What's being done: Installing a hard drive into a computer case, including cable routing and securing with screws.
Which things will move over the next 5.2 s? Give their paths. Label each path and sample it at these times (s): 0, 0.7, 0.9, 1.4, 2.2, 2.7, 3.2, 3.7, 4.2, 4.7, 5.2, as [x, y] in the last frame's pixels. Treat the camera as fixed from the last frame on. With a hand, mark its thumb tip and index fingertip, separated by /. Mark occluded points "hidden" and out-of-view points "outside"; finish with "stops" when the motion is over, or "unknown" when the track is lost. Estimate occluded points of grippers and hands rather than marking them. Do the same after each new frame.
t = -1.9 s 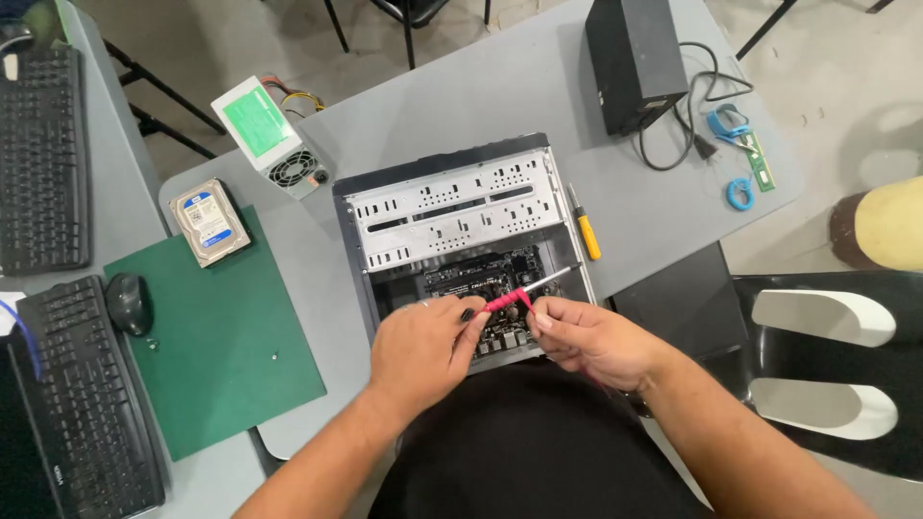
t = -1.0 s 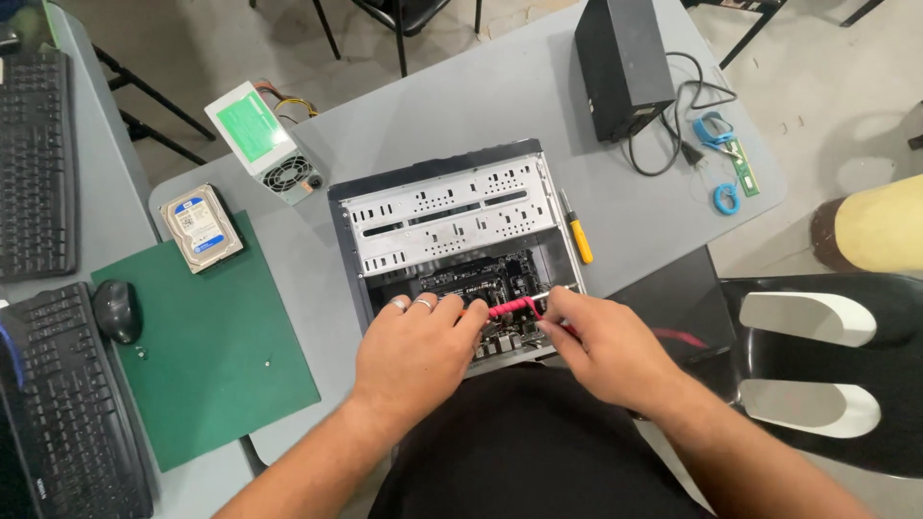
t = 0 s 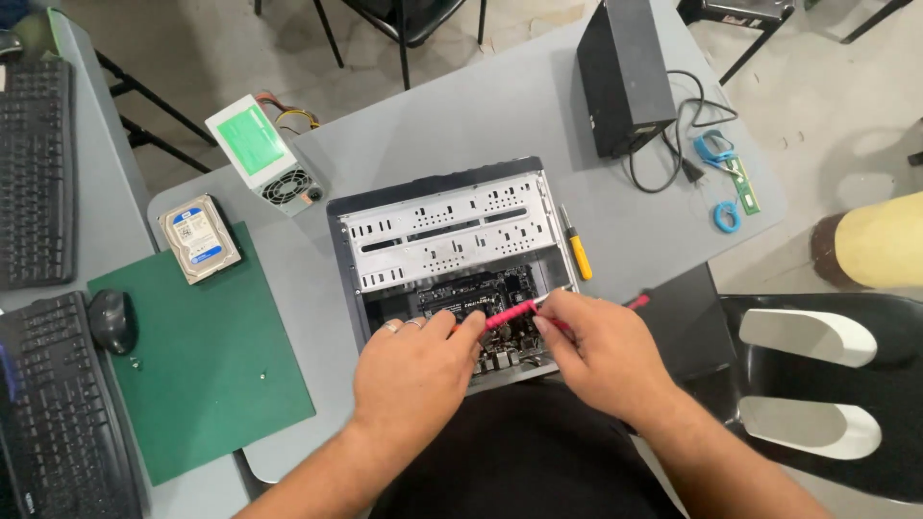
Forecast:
red SATA cable: [512, 313] [528, 411] [507, 349] [517, 307] [513, 317] [531, 397] [504, 301] [502, 375] [378, 332] [312, 438] [343, 399]
orange and black screwdriver: [486, 324] [495, 408] [480, 353] [488, 322] [484, 329] [495, 402] [472, 317] [464, 392] [345, 358] [282, 473] [312, 420]
left hand: [475, 341]/[476, 316] [488, 415]/[468, 423] [466, 364]/[460, 361] [492, 335]/[488, 319] [475, 348]/[473, 331] [491, 406]/[443, 429] [462, 332]/[459, 314] [455, 395]/[473, 417] [335, 377]/[334, 358] [279, 472]/outside [284, 444]/[289, 456]
right hand: [543, 324]/[556, 336] [563, 394]/[579, 405] [538, 338]/[537, 345] [557, 314]/[529, 332] [548, 331]/[535, 351] [574, 380]/[571, 386] [541, 318]/[534, 324] [544, 340]/[540, 352] [419, 328]/[440, 329] [342, 410]/[348, 429] [373, 374]/[381, 370]

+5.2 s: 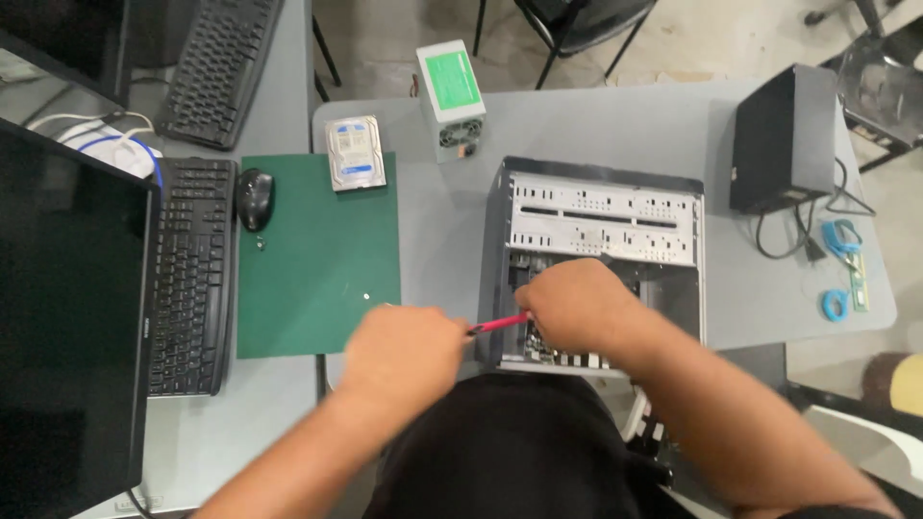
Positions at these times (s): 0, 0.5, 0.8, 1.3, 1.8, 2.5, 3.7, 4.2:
red SATA cable: [502, 323] [556, 284] [652, 388] [618, 283] [634, 289] [675, 420] [620, 278] [646, 303]
orange and black screwdriver: [473, 330] [510, 318] [578, 399] [580, 298] [579, 314] [574, 396] [572, 290] [584, 299]
left hand: [445, 341]/[439, 354] [523, 316]/[524, 308] [589, 394]/[544, 425] [570, 322]/[564, 297] [585, 321]/[580, 307] [589, 396]/[558, 417] [557, 288]/[574, 272] [585, 285]/[593, 277]
right hand: [535, 312]/[533, 313] [595, 265]/[575, 283] [746, 391]/[736, 412] [662, 277]/[666, 287] [690, 274]/[678, 290] [787, 438]/[768, 441] [674, 266]/[663, 278] [697, 303]/[724, 319]

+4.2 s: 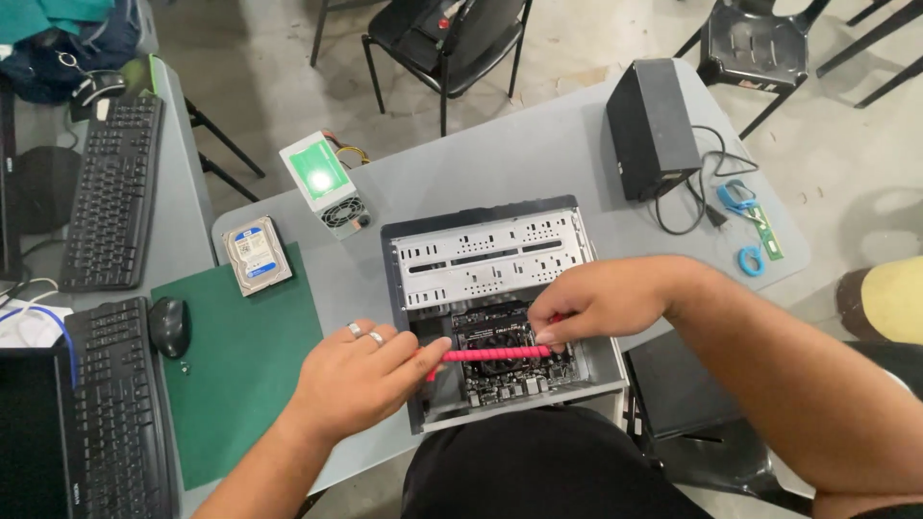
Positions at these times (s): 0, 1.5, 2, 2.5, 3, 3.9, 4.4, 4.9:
red SATA cable: [495, 353] [505, 344] [506, 348] [518, 366] [534, 341] [527, 305] [548, 367] [543, 402]
orange and black screwdriver: [436, 368] [427, 359] [418, 359] [455, 372] [464, 360] [480, 342] [461, 402] [460, 428]
left hand: [433, 353]/[439, 343] [450, 358]/[454, 362] [450, 366]/[446, 386] [451, 379]/[440, 377] [497, 356]/[496, 343] [471, 343]/[479, 323] [483, 389]/[454, 425] [478, 416]/[486, 445]
right hand: [542, 339]/[571, 347] [559, 348]/[574, 367] [573, 353]/[581, 373] [566, 356]/[596, 361] [559, 337]/[572, 345] [573, 281]/[585, 295] [609, 367]/[605, 354] [605, 405]/[550, 389]

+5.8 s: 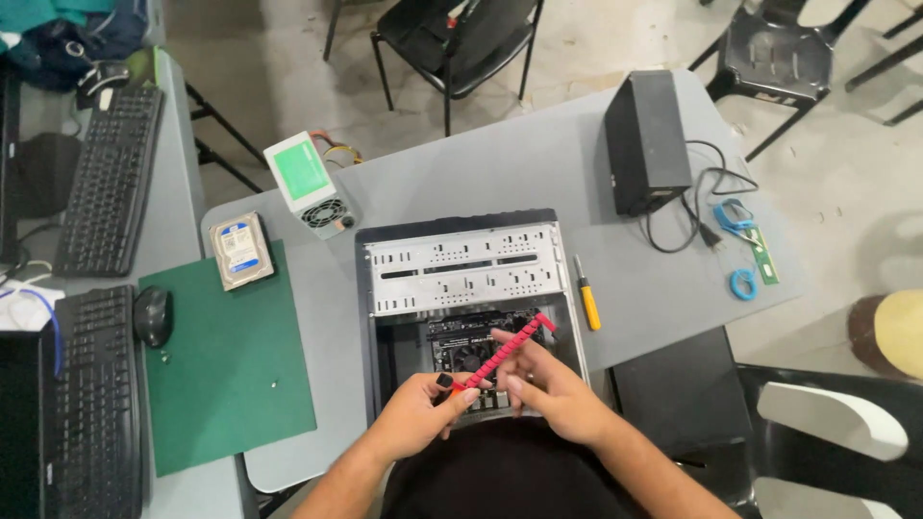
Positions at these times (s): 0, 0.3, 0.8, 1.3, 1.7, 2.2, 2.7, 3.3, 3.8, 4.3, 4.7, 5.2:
red SATA cable: [503, 353] [564, 318] [561, 338] [452, 354] [415, 380] [495, 389] [503, 397] [636, 256] [600, 254] stops
orange and black screwdriver: [460, 391] [473, 393] [328, 357] [334, 338] [334, 349] [334, 349] [334, 349] [334, 349] [334, 349] [335, 347] [369, 416] [534, 479]
left hand: [476, 389]/[491, 395] [498, 398]/[502, 412] [329, 372]/[330, 355] [330, 350]/[338, 342] [392, 370]/[413, 367] [488, 372]/[498, 357] [463, 397]/[462, 373] [424, 442]/[434, 426] [337, 408]/[352, 394] [336, 380]/[334, 359] [354, 450]/[352, 395] [282, 271]/[242, 267]
right hand: [508, 380]/[491, 337] [564, 312]/[538, 327] [565, 346]/[537, 346] [468, 376]/[462, 365] [448, 390]/[437, 396] [492, 373]/[498, 408] [556, 400]/[531, 382] [648, 262]/[644, 263] [580, 304]/[590, 314] unknown

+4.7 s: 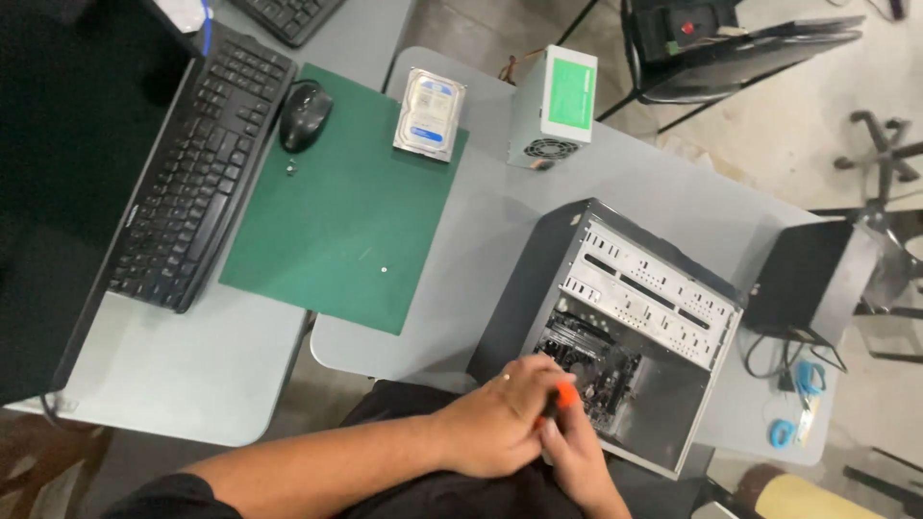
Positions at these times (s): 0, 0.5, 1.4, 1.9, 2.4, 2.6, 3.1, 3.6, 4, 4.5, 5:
orange and black screwdriver: [560, 398] outside [489, 359] [503, 398] [536, 490] [394, 313] [318, 198] [297, 184] [429, 271] [658, 517] outside
hard drive with blue and white label: [430, 114] [434, 116] [311, 342] [269, 433] [318, 339] [332, 371] [227, 501] [228, 485] [305, 418] [546, 394] [631, 448]
left hand: [547, 426]/[565, 373] [464, 167]/[428, 133] [285, 358]/[332, 349] [252, 444]/[306, 416] [305, 349]/[346, 342] [327, 383]/[360, 368] [231, 509]/[258, 476] [232, 493]/[256, 455] [300, 428]/[322, 364] [559, 373]/[578, 383] [658, 447]/[634, 415]
right hand: [555, 422]/[551, 367] [603, 488]/[581, 484] [453, 348]/[444, 353] unknown

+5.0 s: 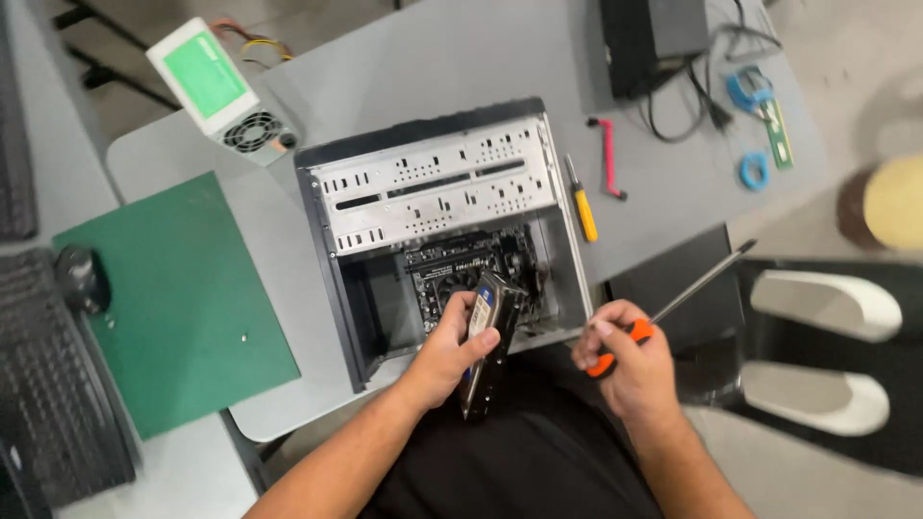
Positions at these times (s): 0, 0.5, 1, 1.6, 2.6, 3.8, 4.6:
orange and black screwdriver: [645, 327] [665, 190] [648, 161] stops
hard drive with blue and white label: [489, 343] [465, 364] [479, 372] [548, 328] [468, 306] [502, 288] [529, 247]
left hand: [496, 330]/[487, 306] [441, 345]/[456, 327] [457, 357]/[467, 335] [556, 329]/[547, 285] [453, 334]/[450, 297] [456, 277]/[448, 249] [418, 283]/[394, 210]
right hand: [597, 323]/[593, 320] [654, 201]/[659, 213] [671, 170]/[670, 168] [578, 317]/[568, 254] [491, 342]/[491, 323] [513, 310]/[522, 307] [517, 256]/[539, 252]

